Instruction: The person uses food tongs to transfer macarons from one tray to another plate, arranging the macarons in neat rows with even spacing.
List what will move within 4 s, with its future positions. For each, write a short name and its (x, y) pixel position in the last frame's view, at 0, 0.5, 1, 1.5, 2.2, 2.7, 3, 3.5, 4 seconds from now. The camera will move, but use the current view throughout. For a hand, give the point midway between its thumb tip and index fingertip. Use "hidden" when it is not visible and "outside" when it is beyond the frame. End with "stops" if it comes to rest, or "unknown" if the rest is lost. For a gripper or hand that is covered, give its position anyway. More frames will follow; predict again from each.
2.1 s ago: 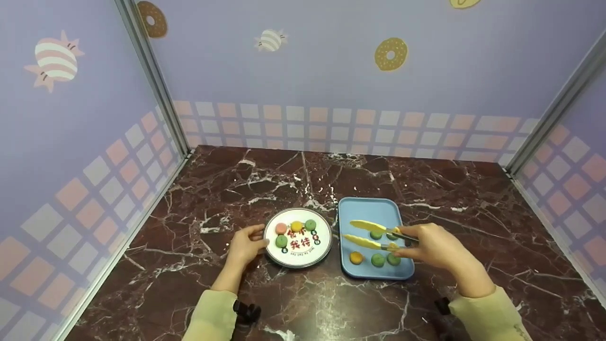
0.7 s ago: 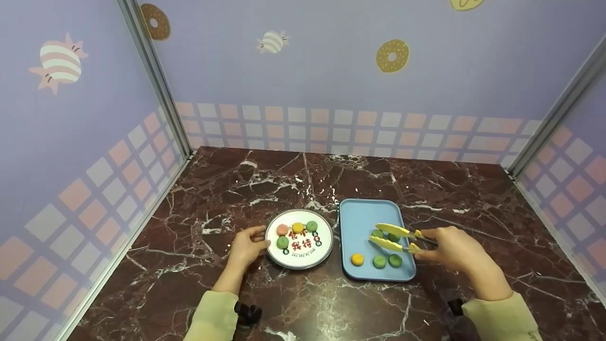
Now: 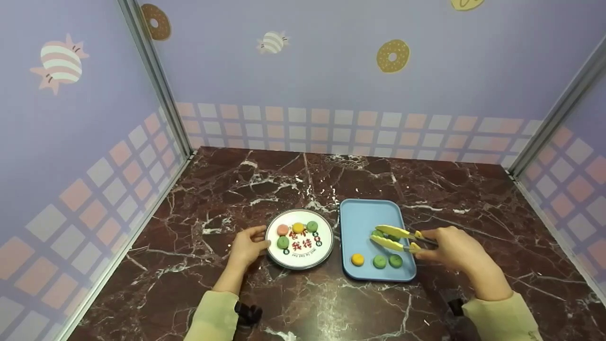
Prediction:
yellow-tipped food tongs: (403, 240) (401, 239) (393, 237) (375, 236) (352, 238) (333, 239) stops
green macaron: (378, 234) (375, 234) (364, 231) (344, 231) (321, 235) (303, 239) stops
right hand: (412, 242) (410, 242) (402, 237) (385, 236) (359, 238) (341, 239) stops

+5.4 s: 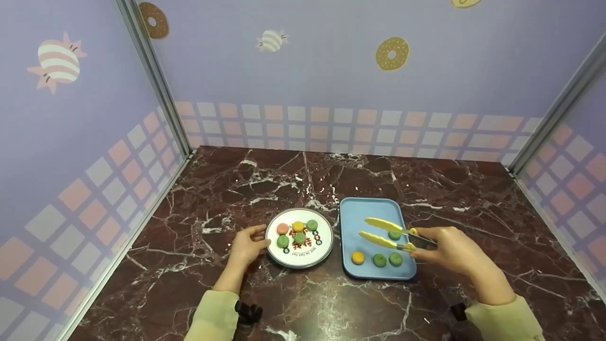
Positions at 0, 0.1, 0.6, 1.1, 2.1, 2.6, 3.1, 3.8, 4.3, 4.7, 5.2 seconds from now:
yellow-tipped food tongs: (397, 238) (402, 238) (426, 241) (425, 240) (422, 239) (414, 236) (397, 234) (368, 234) (347, 236) stops
green macaron: (395, 234) (395, 234) (395, 234) (395, 234) (393, 233) (385, 231) (367, 229) (338, 230) (318, 235) stops
right hand: (407, 238) (413, 239) (434, 244) (431, 242) (428, 241) (420, 237) (405, 234) (375, 234) (354, 236) stops

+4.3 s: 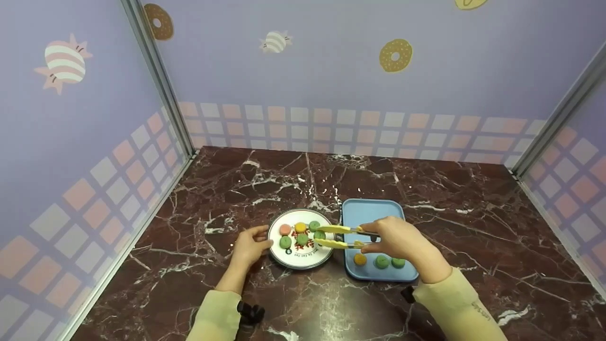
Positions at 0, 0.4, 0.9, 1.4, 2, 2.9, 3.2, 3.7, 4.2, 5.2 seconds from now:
yellow-tipped food tongs: (349, 237) (347, 238) (347, 238) (348, 237) (380, 247) (393, 262) (393, 263) (392, 262) (393, 258) (354, 250)
yellow macaron: (360, 259) (360, 259) (360, 259) (360, 259) (360, 259) (360, 259) (360, 259) (360, 258) (360, 253) (320, 248)
right hand: (356, 237) (354, 238) (353, 238) (356, 240) (390, 247) (403, 262) (401, 263) (401, 263) (403, 258) (362, 250)

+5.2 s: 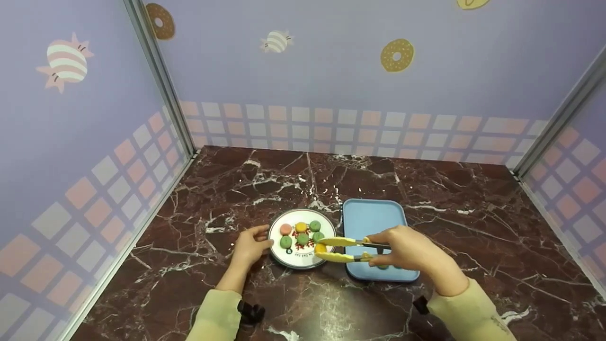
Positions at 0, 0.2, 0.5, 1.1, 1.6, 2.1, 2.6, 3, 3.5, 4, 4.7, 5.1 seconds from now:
yellow-tipped food tongs: (354, 250) (342, 251) (329, 250) (319, 251) (319, 251) (323, 249) (339, 250) (368, 252) (403, 257) (412, 261) stops
yellow macaron: (321, 248) (310, 250) (297, 250) (289, 251) stops
right hand: (363, 251) (352, 251) (339, 250) (329, 251) (328, 251) (333, 249) (351, 249) (379, 253) (413, 260) (421, 264) stops

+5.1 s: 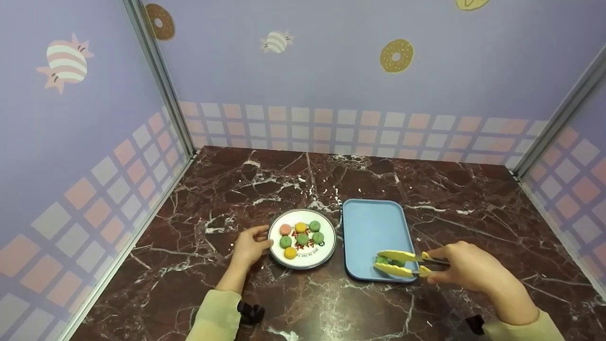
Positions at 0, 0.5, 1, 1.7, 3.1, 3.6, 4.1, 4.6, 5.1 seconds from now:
yellow-tipped food tongs: (412, 262) (408, 259) (389, 252) (353, 251) (333, 250) (340, 248) (367, 248) (399, 253) (429, 258)
green macaron: (383, 260) (376, 256) (358, 249) (322, 250) (304, 250) stops
right hand: (420, 266) (416, 261) (399, 253) (362, 250) (341, 250) (350, 248) (376, 247) (409, 253) (438, 260)

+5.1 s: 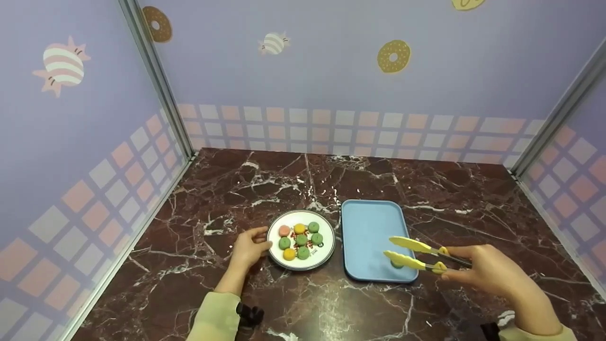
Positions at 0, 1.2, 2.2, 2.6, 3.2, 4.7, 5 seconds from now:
yellow-tipped food tongs: (428, 258) (430, 267) (429, 265) (410, 257) (376, 247) (349, 245) (355, 243)
green macaron: (398, 262) (397, 260) (394, 258) (376, 251) (343, 245) (318, 248) (317, 250)
right hand: (437, 260) (442, 270) (440, 267) (421, 257) (385, 247) (356, 244) (363, 243)

